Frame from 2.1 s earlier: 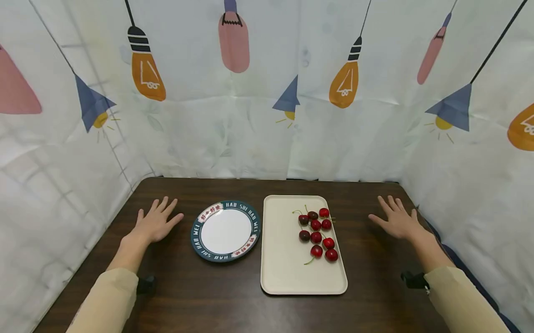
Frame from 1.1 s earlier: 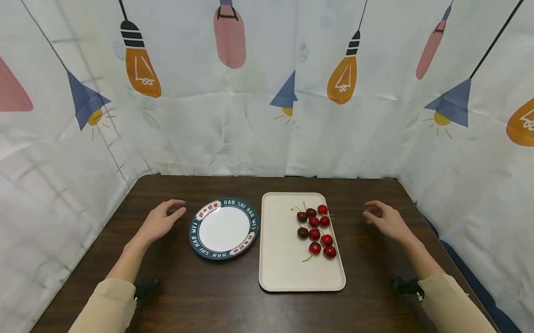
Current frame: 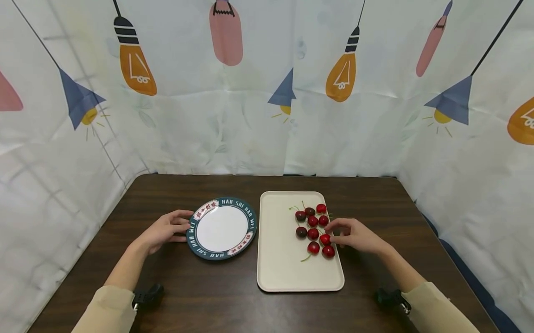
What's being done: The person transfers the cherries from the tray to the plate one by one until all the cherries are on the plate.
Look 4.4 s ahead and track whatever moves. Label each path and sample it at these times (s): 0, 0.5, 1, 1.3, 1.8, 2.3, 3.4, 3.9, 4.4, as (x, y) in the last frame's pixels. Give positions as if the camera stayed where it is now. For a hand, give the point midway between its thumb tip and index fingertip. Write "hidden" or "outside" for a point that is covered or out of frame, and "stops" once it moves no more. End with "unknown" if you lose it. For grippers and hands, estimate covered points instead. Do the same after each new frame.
red cherry: (325, 240) (324, 239) (323, 234) (320, 226) (309, 220) (288, 218) (250, 225) (236, 227) (225, 229)
right hand: (321, 238) (318, 241) (317, 236) (315, 229) (302, 223) (280, 220) (240, 227) (225, 228) (213, 231)

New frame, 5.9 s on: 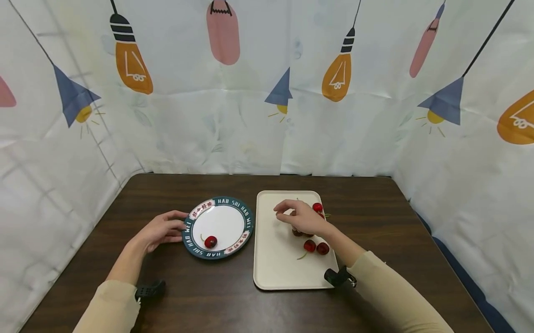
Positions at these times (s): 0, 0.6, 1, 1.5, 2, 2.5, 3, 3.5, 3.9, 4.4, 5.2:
red cherry: (319, 219) (319, 219) (319, 219) (319, 219) (318, 219) (317, 220) (316, 215) (307, 210) (294, 208) (277, 208) (243, 224)
right hand: (268, 216) (290, 215) (306, 215) (315, 218) (312, 221) (310, 223) (310, 218) (300, 214) (287, 210) (269, 210) (232, 227)

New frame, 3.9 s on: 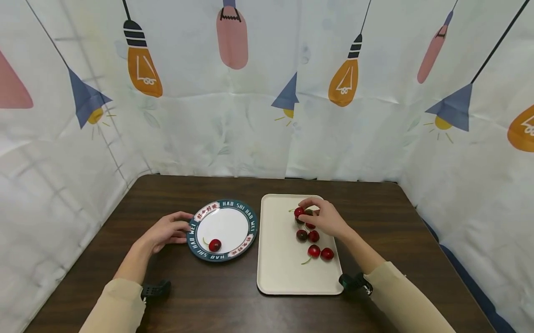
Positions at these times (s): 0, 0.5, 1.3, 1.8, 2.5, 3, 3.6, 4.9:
red cherry: (299, 212) (282, 211) (247, 227) (229, 242) (218, 247) stops
right hand: (292, 214) (274, 213) (237, 229) (218, 245) (205, 250) (216, 239) (245, 231) (309, 210)

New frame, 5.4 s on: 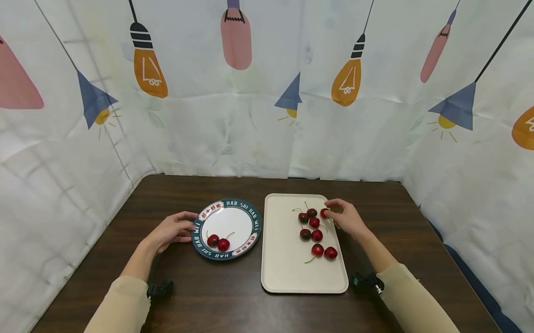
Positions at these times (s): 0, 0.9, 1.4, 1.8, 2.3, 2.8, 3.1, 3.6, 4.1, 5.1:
bright red cherry: (325, 213) (324, 213) (318, 208) (305, 206) (283, 210) (265, 215) (255, 221) (245, 230) (236, 235) (234, 236)
right hand: (319, 210) (316, 214) (311, 209) (297, 208) (274, 211) (255, 217) (246, 224) (234, 233) (225, 237) (246, 226)

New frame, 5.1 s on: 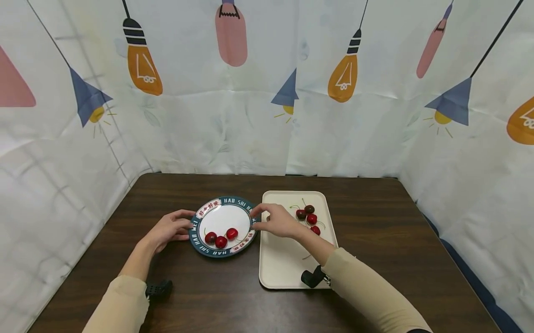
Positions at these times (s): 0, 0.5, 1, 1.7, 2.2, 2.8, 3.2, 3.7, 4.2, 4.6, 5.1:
dark red cherry: (310, 209) (310, 209) (310, 209) (310, 209) (308, 208) (305, 204) (297, 205) (282, 208) (266, 214) (256, 218) (247, 223)
right hand: (243, 223) (267, 215) (287, 209) (304, 206) (301, 208) (299, 204) (290, 205) (275, 209) (257, 214) (246, 220) (237, 224)

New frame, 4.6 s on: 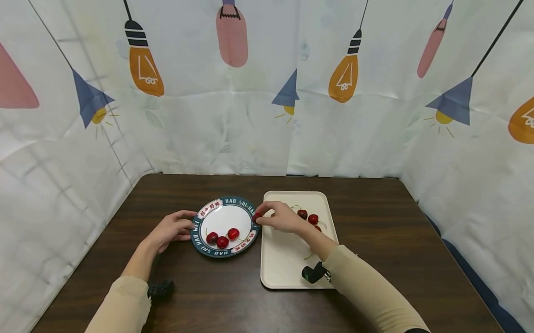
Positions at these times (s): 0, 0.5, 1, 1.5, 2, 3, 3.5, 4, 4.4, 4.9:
dark red cherry: (257, 218) (248, 224) (243, 229) stops
right hand: (247, 220) (239, 225) (232, 230) (234, 227) (249, 220) (292, 211) (305, 214) (306, 218) (305, 218) (301, 211)

